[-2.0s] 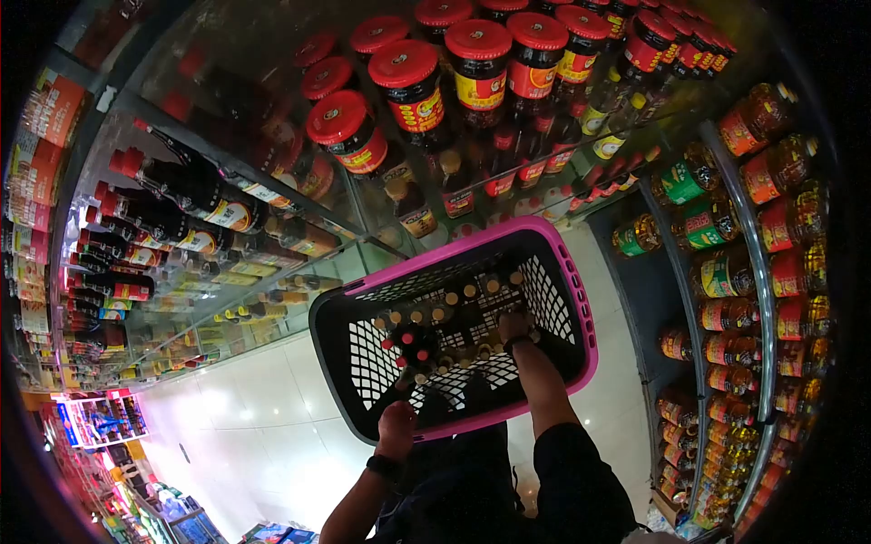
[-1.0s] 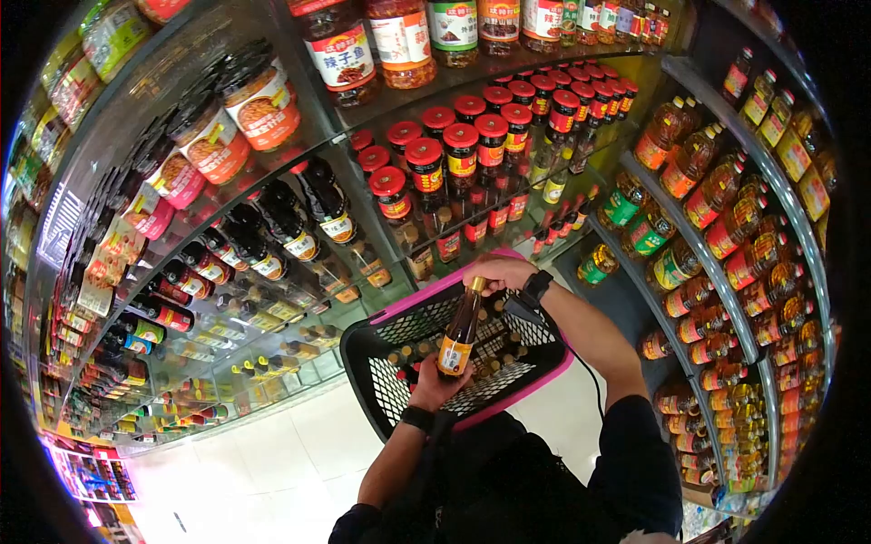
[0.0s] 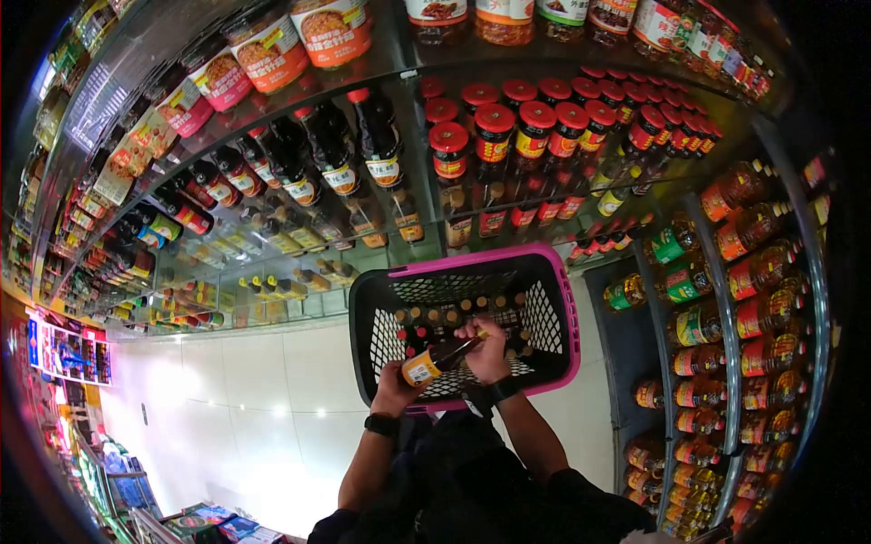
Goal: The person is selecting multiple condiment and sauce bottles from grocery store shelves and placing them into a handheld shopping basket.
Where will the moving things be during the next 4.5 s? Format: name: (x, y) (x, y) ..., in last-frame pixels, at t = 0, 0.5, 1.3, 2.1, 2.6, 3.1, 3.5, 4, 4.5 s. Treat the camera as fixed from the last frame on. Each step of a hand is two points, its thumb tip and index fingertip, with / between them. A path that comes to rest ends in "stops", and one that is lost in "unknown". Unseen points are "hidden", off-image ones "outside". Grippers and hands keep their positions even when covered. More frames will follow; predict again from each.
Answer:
amber bottle with yellow-orange label and gold cap: (437, 359) (412, 373) (294, 430) (181, 402) (161, 370) (114, 354) (89, 321) (86, 286) (88, 269)
left hand: (406, 356)/(420, 354) (349, 383)/(355, 385) (252, 450)/(259, 445) (148, 417)/(153, 414) (140, 385)/(145, 383) (99, 373)/(103, 369) (76, 340)/(79, 336) (69, 304)/(74, 302) (73, 285)/(79, 282)
right hand: (488, 316)/(486, 323) (453, 349)/(448, 358) (259, 418)/(261, 422) (145, 373)/(147, 376) (121, 351)/(123, 354) (80, 336)/(82, 340) (60, 303)/(63, 305) (61, 272)/(62, 273) (57, 266)/(57, 265)

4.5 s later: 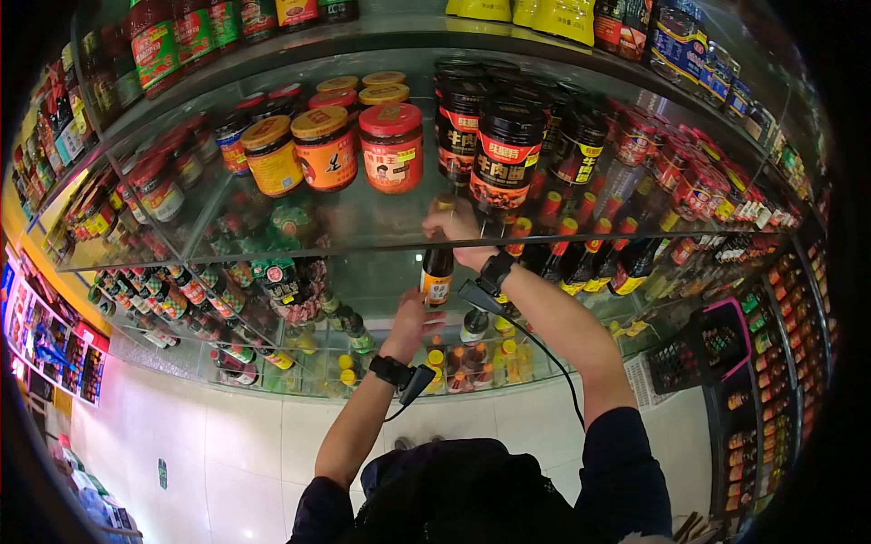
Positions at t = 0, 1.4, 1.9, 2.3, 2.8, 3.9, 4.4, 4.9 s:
amber bottle with yellow-orange label and gold cap: (437, 269) (456, 245) (457, 245) (457, 249) (465, 247) (465, 247) (465, 247) hidden
left hand: (420, 292)/(426, 289) (448, 259)/(451, 252) (446, 249)/(454, 250) (434, 265)/(438, 262) (394, 315)/(402, 312) (479, 479)/(481, 478) (582, 462)/(585, 461) (697, 416)/(698, 416)
right hand: (429, 220)/(433, 217) (448, 203)/(453, 194) (448, 194)/(453, 191) (446, 207)/(454, 199) (442, 285)/(438, 277) (564, 453)/(559, 459) (647, 455)/(644, 459) (717, 436)/(717, 435)

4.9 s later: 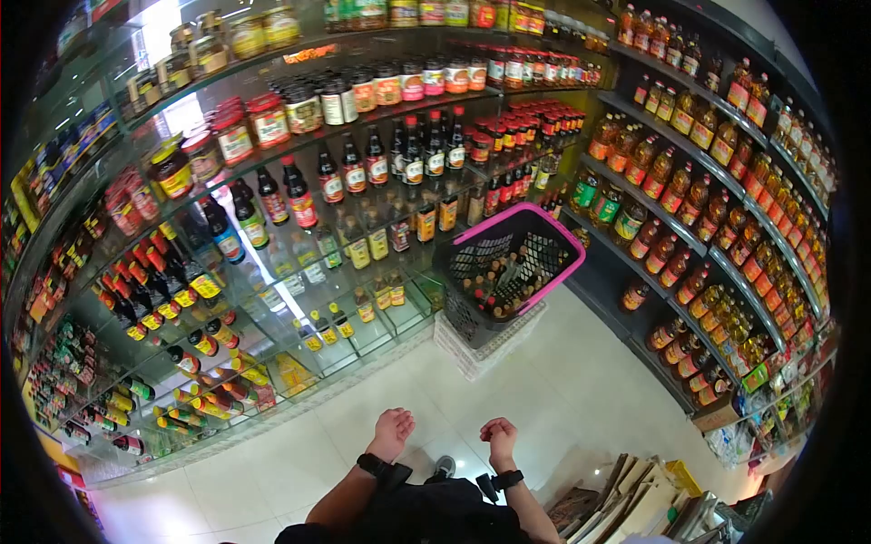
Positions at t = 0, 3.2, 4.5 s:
amber bottle with yellow-orange label and gold cap: hidden (548, 197) (545, 218)
left hand: (395, 409)/(400, 409) (542, 210)/(533, 209) (543, 230)/(542, 230)
right hand: (489, 427)/(482, 426) (557, 173)/(561, 176) (544, 186)/(540, 193)

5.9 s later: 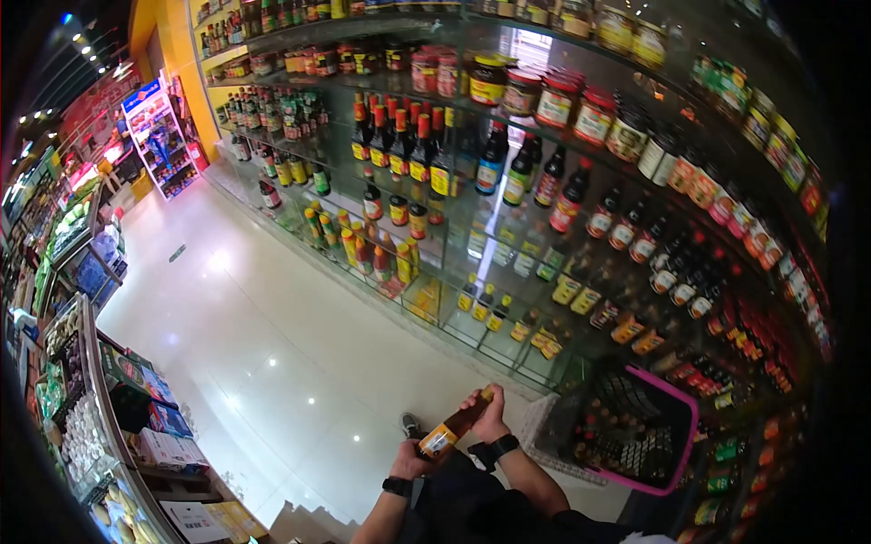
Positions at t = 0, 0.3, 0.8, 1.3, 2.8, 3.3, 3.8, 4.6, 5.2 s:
amber bottle with yellow-orange label and gold cap: (452, 428) (394, 376) (334, 321) (286, 237) (309, 113) (320, 107) (323, 107) (330, 109) (329, 110)
left hand: (425, 434)/(442, 428) (366, 384)/(382, 379) (302, 325)/(319, 321) (258, 239)/(271, 235) (288, 110)/(295, 109) (302, 100)/(307, 101) (305, 97)/(311, 97) (312, 98)/(319, 99) (312, 103)/(320, 105)
right hand: (498, 376)/(483, 388) (424, 318)/(412, 330) (342, 253)/(334, 263) (289, 175)/(283, 183) (307, 63)/(303, 71) (306, 61)/(303, 69) (310, 63)/(307, 72) (318, 67)/(319, 70) (311, 63)/(317, 62)

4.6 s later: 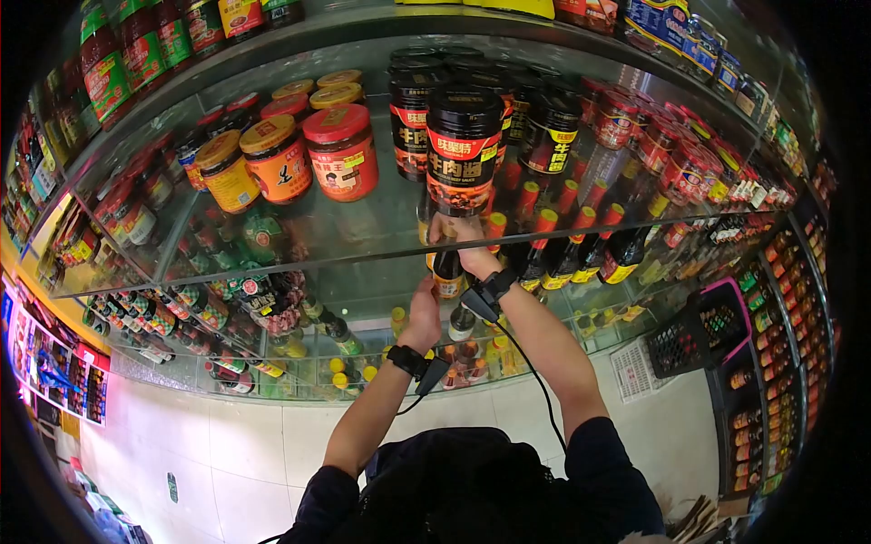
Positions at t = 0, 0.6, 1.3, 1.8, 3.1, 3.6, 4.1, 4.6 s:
left hand: (431, 274)/(443, 268) (432, 280)/(440, 273) (402, 297)/(407, 286) (354, 351)/(367, 343) (623, 422)/(624, 423) (683, 423)/(682, 426) (733, 371)/(733, 373) (732, 333)/(731, 335)
right hand: (443, 214)/(441, 218) (437, 213)/(443, 204) (424, 232)/(418, 212) (379, 330)/(375, 323) (639, 451)/(637, 448) (678, 469)/(677, 465) (738, 413)/(736, 412) (749, 361)/(747, 361)

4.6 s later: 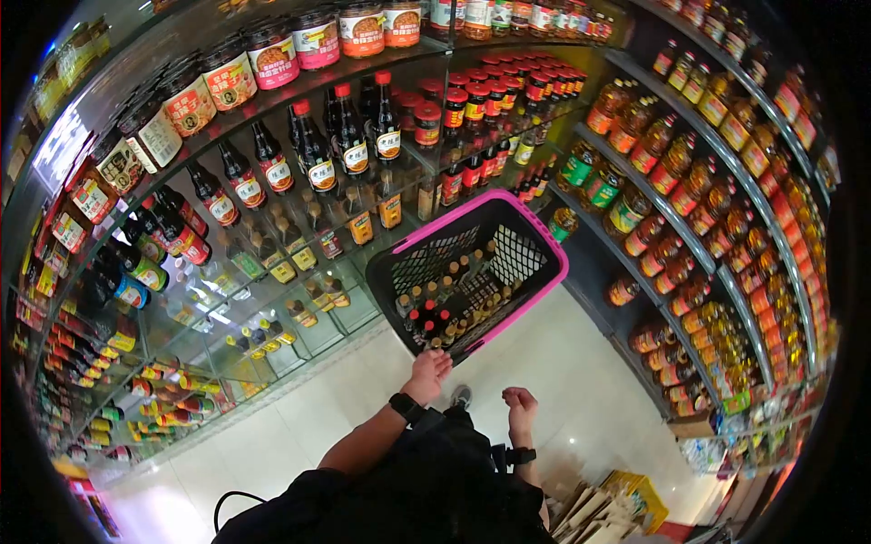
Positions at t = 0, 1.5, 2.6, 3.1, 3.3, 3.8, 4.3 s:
dark sauce bottle with red and yellow label: hidden hidden hidden hidden hidden (464, 298) (475, 269)
left hand: (440, 352)/(443, 353) (465, 278)/(463, 279) (471, 296)/(473, 297) (465, 296)/(468, 297) (472, 287)/(474, 290) (451, 313)/(453, 312) (465, 295)/(464, 299)
right hand: (514, 395)/(509, 393) (514, 242)/(513, 242) (494, 280)/(495, 278) (485, 292)/(485, 292) (478, 284)/(477, 282) (451, 285)/(453, 281) (472, 259)/(475, 256)

